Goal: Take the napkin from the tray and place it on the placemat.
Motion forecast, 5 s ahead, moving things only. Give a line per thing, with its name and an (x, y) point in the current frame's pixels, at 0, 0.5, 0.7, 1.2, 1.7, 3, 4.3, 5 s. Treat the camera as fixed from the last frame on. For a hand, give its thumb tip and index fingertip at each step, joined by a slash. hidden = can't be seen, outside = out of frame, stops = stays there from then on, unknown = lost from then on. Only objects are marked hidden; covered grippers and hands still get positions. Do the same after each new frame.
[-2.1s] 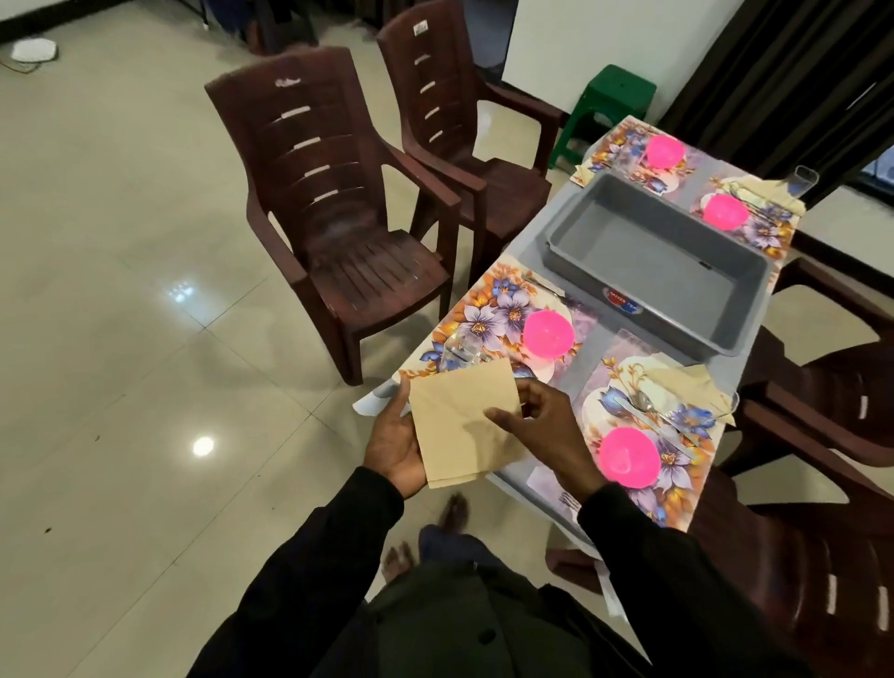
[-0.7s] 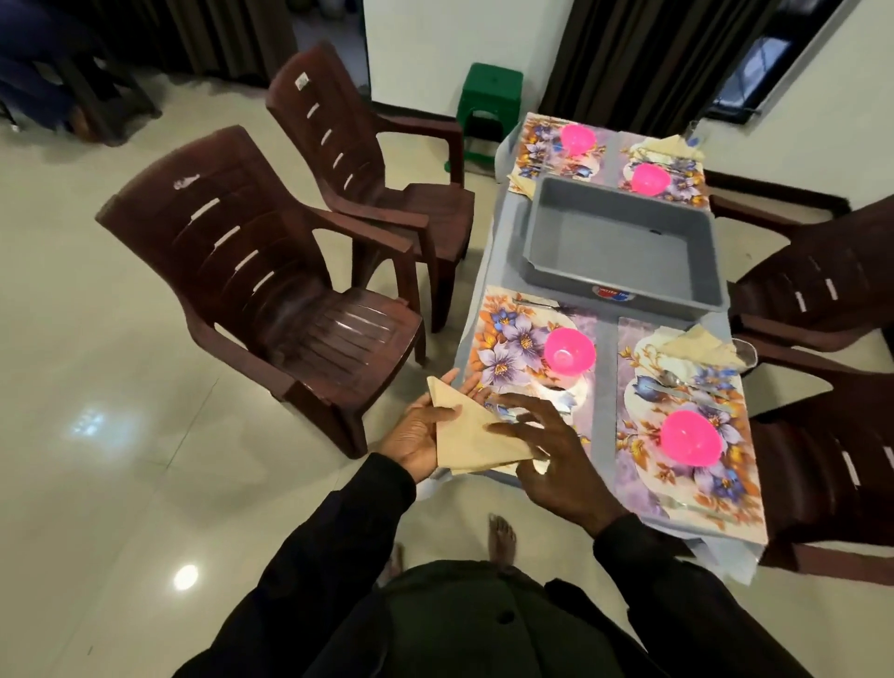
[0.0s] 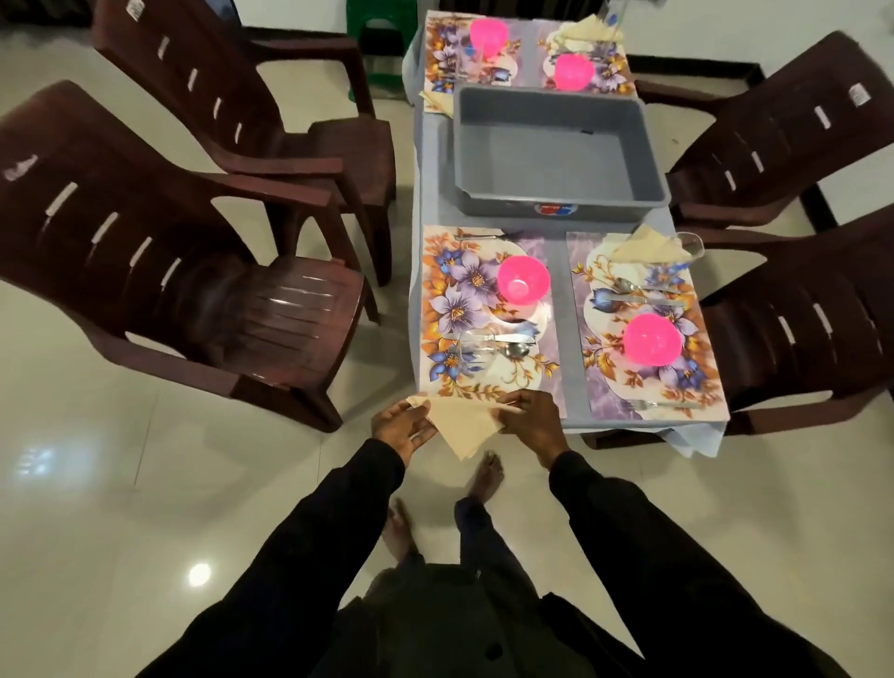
beige paper napkin: (464, 422) (475, 402) stops
left hand: (429, 409)/(426, 401) (423, 395)/(426, 387) (424, 393)/(432, 388) (422, 398)/(423, 395) (426, 402)/(427, 396) (570, 420)/(571, 413) (614, 428)/(602, 375) (616, 424)/(602, 380)
right hand: (495, 416)/(500, 409) (504, 391)/(514, 381) (501, 389)/(508, 382) (516, 387)/(519, 378) (530, 390)/(532, 379) (661, 417)/(655, 413) (710, 428)/(698, 377) (708, 431)/(694, 378)

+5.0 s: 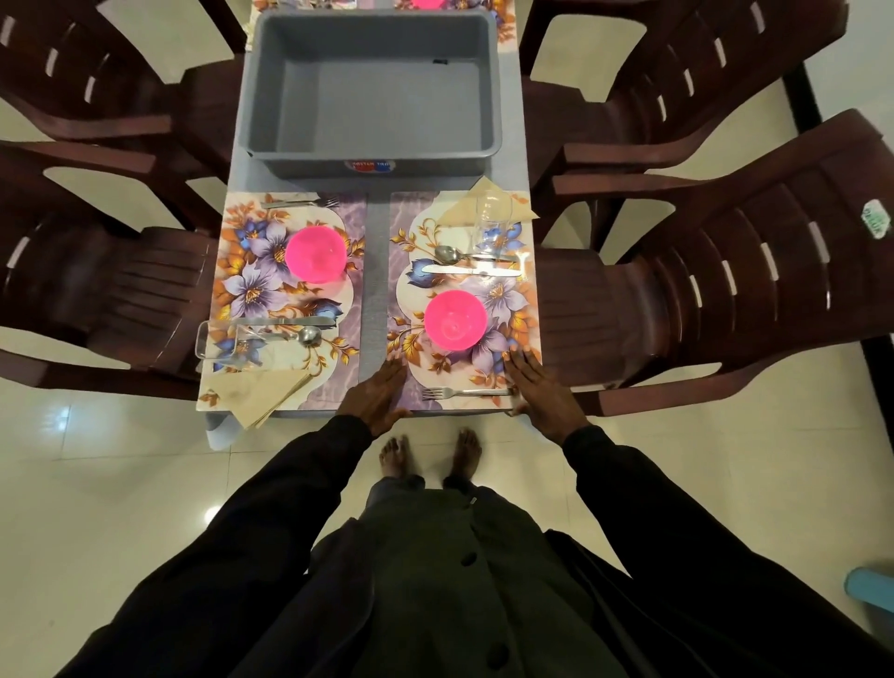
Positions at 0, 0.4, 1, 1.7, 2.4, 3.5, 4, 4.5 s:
left hand: (408, 414)/(403, 364) (407, 414)/(402, 365) (404, 410)/(403, 359) (404, 410)/(395, 364) (398, 386)/(380, 343) (392, 334)/(382, 294) (402, 297)/(392, 268) (405, 291)/(393, 265)
right hand: (524, 417)/(512, 360) (521, 412)/(509, 356) (515, 412)/(508, 354) (481, 398)/(480, 399) (450, 363)/(473, 293) (501, 288)/(492, 280) stops

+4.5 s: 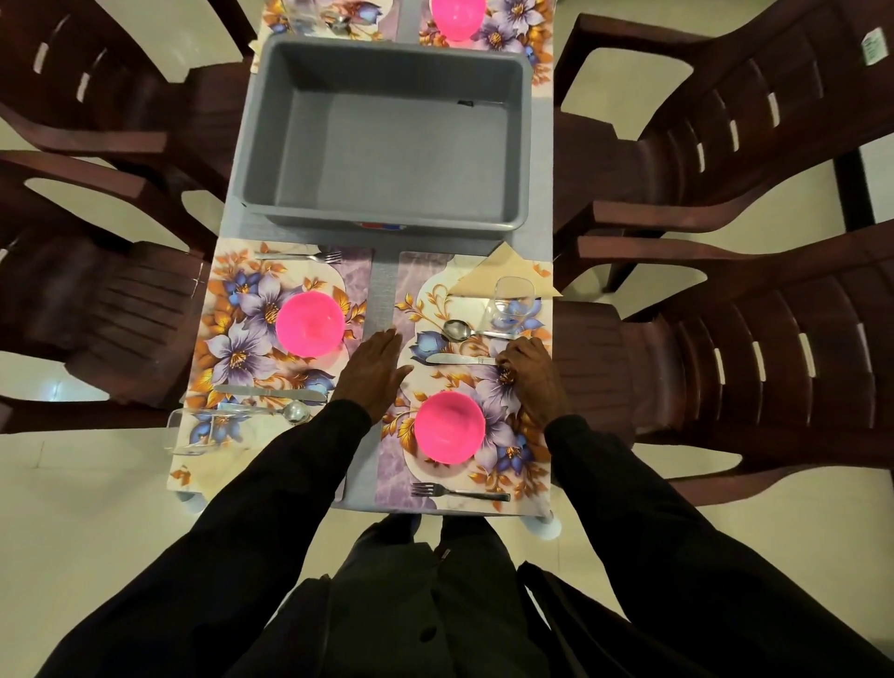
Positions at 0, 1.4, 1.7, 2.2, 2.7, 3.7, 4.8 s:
left hand: (405, 374)/(394, 341) (401, 366)/(391, 334) (399, 365)/(389, 335) (404, 366)/(394, 333) (406, 358)/(395, 327) (404, 349)/(391, 321) (396, 372)/(386, 343)
right hand: (515, 370)/(502, 360) (521, 348)/(518, 346) (521, 341)/(517, 343) (499, 320)/(515, 289) (499, 333)/(511, 295) (524, 317)/(529, 302) (549, 349)/(552, 346)

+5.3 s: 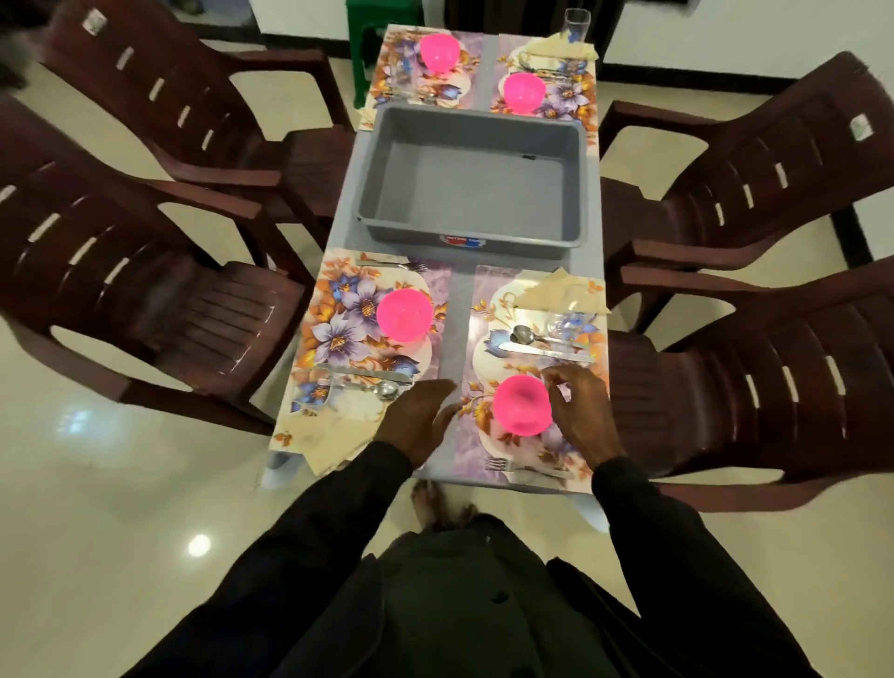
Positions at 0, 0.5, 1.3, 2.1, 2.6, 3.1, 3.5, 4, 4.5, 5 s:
left hand: (459, 406)/(451, 389) (342, 479)/(339, 458) (277, 455)/(283, 401) (285, 457)/(292, 405) (291, 445)/(293, 397) (281, 392)/(279, 355) (294, 343)/(291, 318) (307, 334)/(308, 311) (305, 355)/(312, 335) (297, 373)/(307, 360)
right hand: (555, 384)/(547, 374) (446, 434)/(437, 425) (386, 477)/(391, 442) (386, 473)/(391, 437) (368, 451)/(369, 434) (413, 393)/(409, 371) (393, 351)/(421, 310) (388, 334)/(418, 295) (409, 340)/(422, 319) (398, 382)/(397, 376)

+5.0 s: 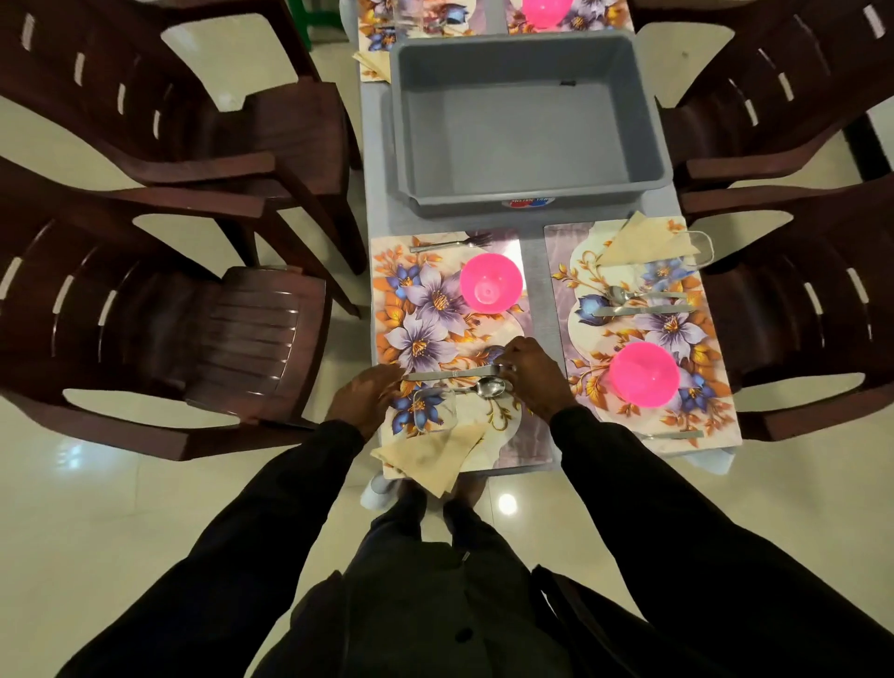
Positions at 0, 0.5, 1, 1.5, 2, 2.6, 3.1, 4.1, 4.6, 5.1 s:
beige paper napkin: (432, 457) (432, 457) (432, 457) (432, 457) (432, 457) (432, 457) (432, 457) (431, 459) (437, 442) (444, 442)
steel spoon: (474, 389) (474, 389) (474, 389) (467, 383) (462, 374) stops
clear drinking glass: (436, 411) (436, 411) (436, 411) (436, 411) (436, 411) (443, 413) (441, 390) stops
left hand: (395, 392)/(397, 374) (395, 393)/(392, 370) (396, 394)/(392, 375) (392, 402)/(385, 382) (391, 409)/(383, 386) (388, 433)/(382, 403) (397, 445)/(392, 418) (410, 477)/(405, 450) (414, 482)/(415, 451) (424, 480)/(421, 441)
right hand: (502, 377)/(498, 370) (496, 374)/(497, 373) (496, 369)/(496, 356) (493, 392)/(490, 378) (490, 382)/(484, 368) (436, 435)/(448, 387) (440, 412)/(453, 369) (459, 474)/(450, 451) (471, 477)/(454, 447) (474, 474)/(466, 438)

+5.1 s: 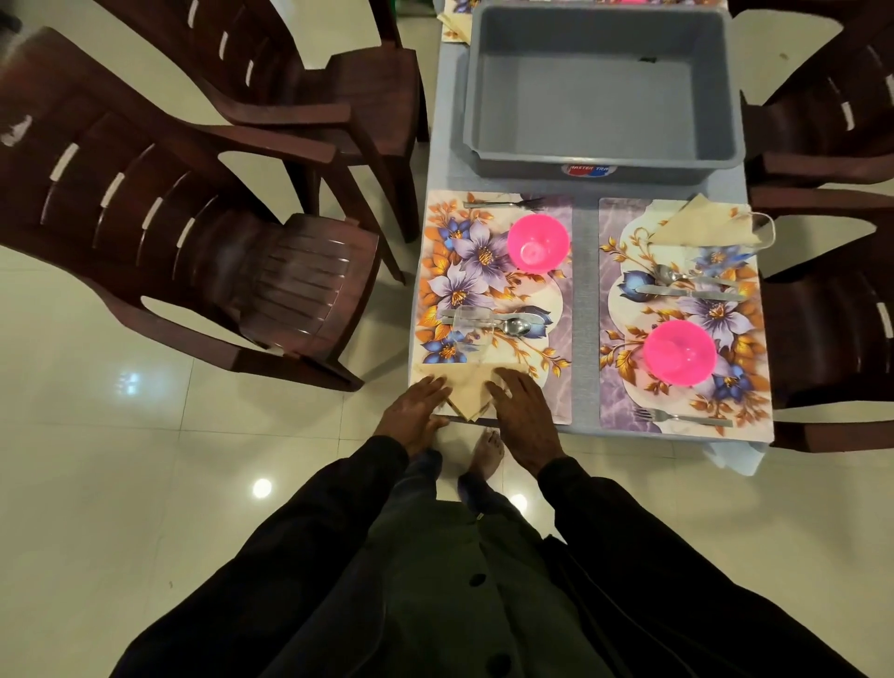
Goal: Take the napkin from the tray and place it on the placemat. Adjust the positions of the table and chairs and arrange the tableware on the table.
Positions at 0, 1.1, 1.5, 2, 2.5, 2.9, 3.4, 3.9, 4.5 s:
left hand: (445, 416)/(448, 381) (290, 367)/(294, 348) (238, 348)/(255, 339) (122, 286)/(139, 278) outside/(7, 202) outside outside outside outside/(33, 98)
right hand: (494, 424)/(491, 388) (390, 380)/(392, 370) (347, 352)/(348, 360) (232, 311)/(235, 320) (116, 242)/(124, 262) (41, 191)/(77, 204) outside/(11, 168) outside outside

